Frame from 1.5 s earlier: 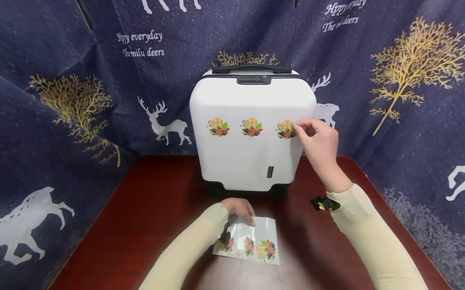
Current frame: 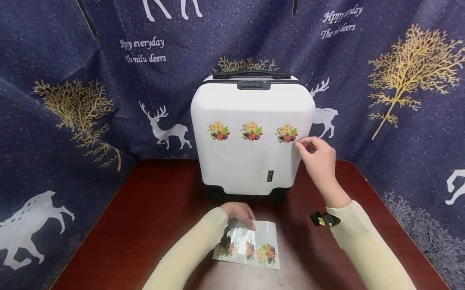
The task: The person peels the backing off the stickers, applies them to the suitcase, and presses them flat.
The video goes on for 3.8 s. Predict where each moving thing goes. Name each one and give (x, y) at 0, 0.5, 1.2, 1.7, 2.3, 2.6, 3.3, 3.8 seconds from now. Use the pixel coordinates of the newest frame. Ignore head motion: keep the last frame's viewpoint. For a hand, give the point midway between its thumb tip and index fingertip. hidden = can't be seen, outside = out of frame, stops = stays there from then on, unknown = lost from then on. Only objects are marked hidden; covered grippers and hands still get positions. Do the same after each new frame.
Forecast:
colorful fruit sticker: (266, 254) (266, 254) (268, 250) (268, 248) (269, 248) (271, 247) (274, 241) (271, 239)
left hand: (254, 229) (254, 227) (254, 228) (254, 227) (254, 227) (254, 227) (255, 220) (263, 211)
right hand: (298, 143) (287, 177) (280, 222) (278, 239) (277, 244) (278, 243) (280, 234) (274, 229)

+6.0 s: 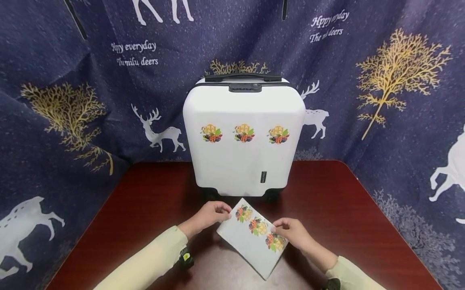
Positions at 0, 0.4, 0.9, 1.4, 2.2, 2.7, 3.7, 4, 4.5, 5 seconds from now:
glossy white sticker backing sheet: (254, 238) (253, 239) (251, 241) (250, 240) (248, 242) (246, 241) (244, 238) (244, 238) stops
colorful fruit sticker: (243, 213) (239, 220) (234, 226) (231, 227) (230, 229) (228, 228) (224, 226) stops
left hand: (230, 216) (227, 221) (225, 220) (225, 220) (224, 222) (221, 223) (220, 219) stops
right hand: (271, 231) (269, 226) (263, 224) (260, 223) (258, 224) (256, 224) (230, 219) (228, 220) (226, 221) (223, 219)

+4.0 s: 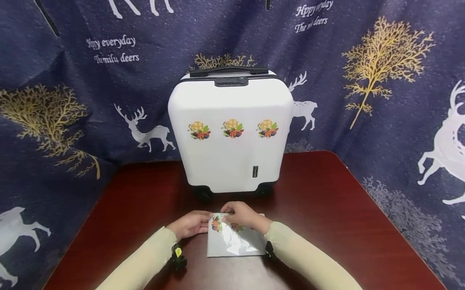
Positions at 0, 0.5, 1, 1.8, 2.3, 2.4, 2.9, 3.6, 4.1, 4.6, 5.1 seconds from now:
right hand: (221, 218) (219, 218) (216, 217) (216, 215) (216, 213) (217, 213) (215, 213) (211, 213) stops

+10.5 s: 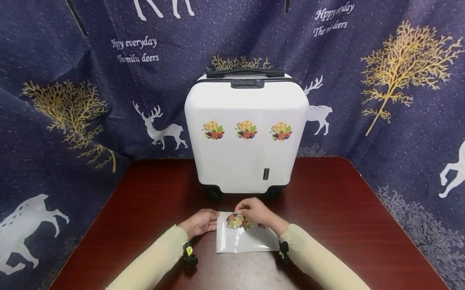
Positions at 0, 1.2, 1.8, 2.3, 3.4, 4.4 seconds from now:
colorful fruit sticker: (235, 221) (226, 189) (220, 174) (218, 167) (216, 158) (216, 156)
right hand: (235, 213) (230, 189) (225, 175) (223, 167) (219, 157) (220, 155)

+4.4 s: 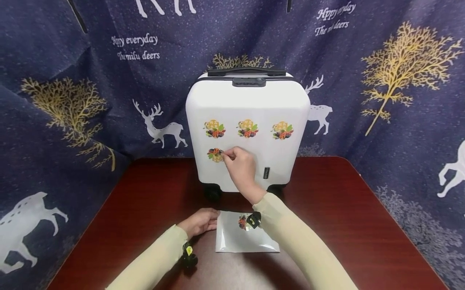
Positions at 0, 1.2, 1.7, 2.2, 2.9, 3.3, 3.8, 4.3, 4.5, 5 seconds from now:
left hand: (220, 215) (222, 215) (222, 216) (222, 219) (221, 219) (225, 213) (231, 223) stops
right hand: (221, 154) (212, 182) (228, 206) (240, 219) (239, 218) (237, 219) stops

